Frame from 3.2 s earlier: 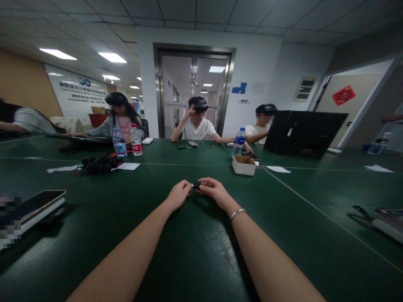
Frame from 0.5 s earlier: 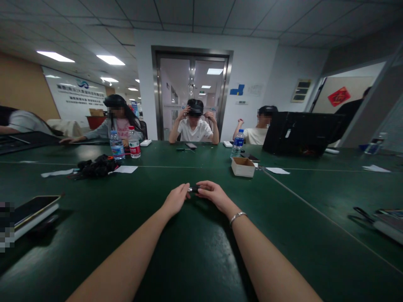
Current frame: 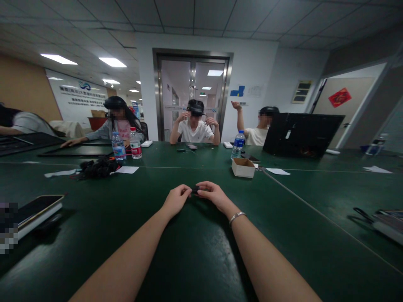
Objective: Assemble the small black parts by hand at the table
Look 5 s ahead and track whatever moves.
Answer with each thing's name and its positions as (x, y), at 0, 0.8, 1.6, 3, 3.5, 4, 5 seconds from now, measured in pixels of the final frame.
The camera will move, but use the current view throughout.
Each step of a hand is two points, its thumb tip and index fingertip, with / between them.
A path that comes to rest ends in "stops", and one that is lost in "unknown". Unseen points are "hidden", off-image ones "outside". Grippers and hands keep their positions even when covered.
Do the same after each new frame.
right hand: (198, 193)/(197, 186) (198, 192)/(197, 186) (198, 192)/(197, 186) (198, 192)/(197, 185) (198, 192)/(197, 186) (198, 192)/(197, 186) (190, 195)/(189, 191)

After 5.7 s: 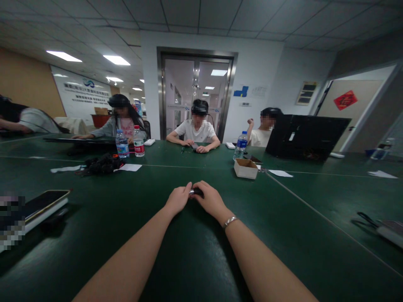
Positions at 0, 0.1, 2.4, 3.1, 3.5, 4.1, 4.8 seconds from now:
left hand: (191, 183)/(192, 198) (191, 183)/(192, 198) (143, 194)/(144, 193) (192, 196)/(194, 195) stops
right hand: (194, 196)/(192, 191) (194, 196)/(192, 191) (291, 199)/(286, 207) (282, 209)/(284, 210) (283, 212)/(284, 214) (280, 211)/(281, 212) (282, 212)/(284, 214)

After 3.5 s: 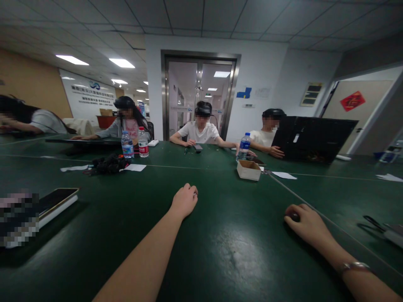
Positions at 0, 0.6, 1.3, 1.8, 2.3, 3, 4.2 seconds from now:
left hand: (196, 196)/(197, 195) (197, 195)/(197, 195) (196, 195)/(197, 195) (196, 196)/(198, 195) (196, 196)/(198, 195) (197, 196)/(198, 195) (197, 187)/(198, 187)
right hand: (286, 214)/(287, 215) (283, 213)/(284, 214) (285, 213)/(288, 216) (286, 213)/(290, 216) (284, 212)/(289, 216) (284, 211)/(286, 213) (256, 200)/(256, 193)

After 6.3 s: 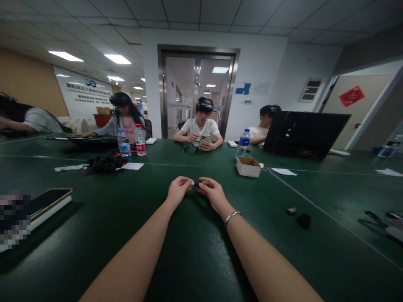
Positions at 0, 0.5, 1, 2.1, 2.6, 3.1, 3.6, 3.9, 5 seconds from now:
left hand: (194, 181)/(191, 181) (193, 178)/(190, 184) (193, 178)/(190, 179) (195, 181)/(192, 187) (193, 179)/(189, 189) (194, 181)/(193, 181) stops

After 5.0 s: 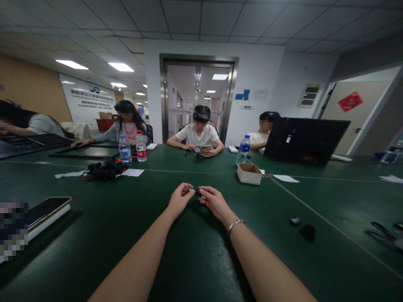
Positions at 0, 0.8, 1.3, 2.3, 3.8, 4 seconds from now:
left hand: (195, 191)/(193, 189) (194, 191)/(193, 190) (194, 191)/(192, 189) (190, 186)/(191, 194) stops

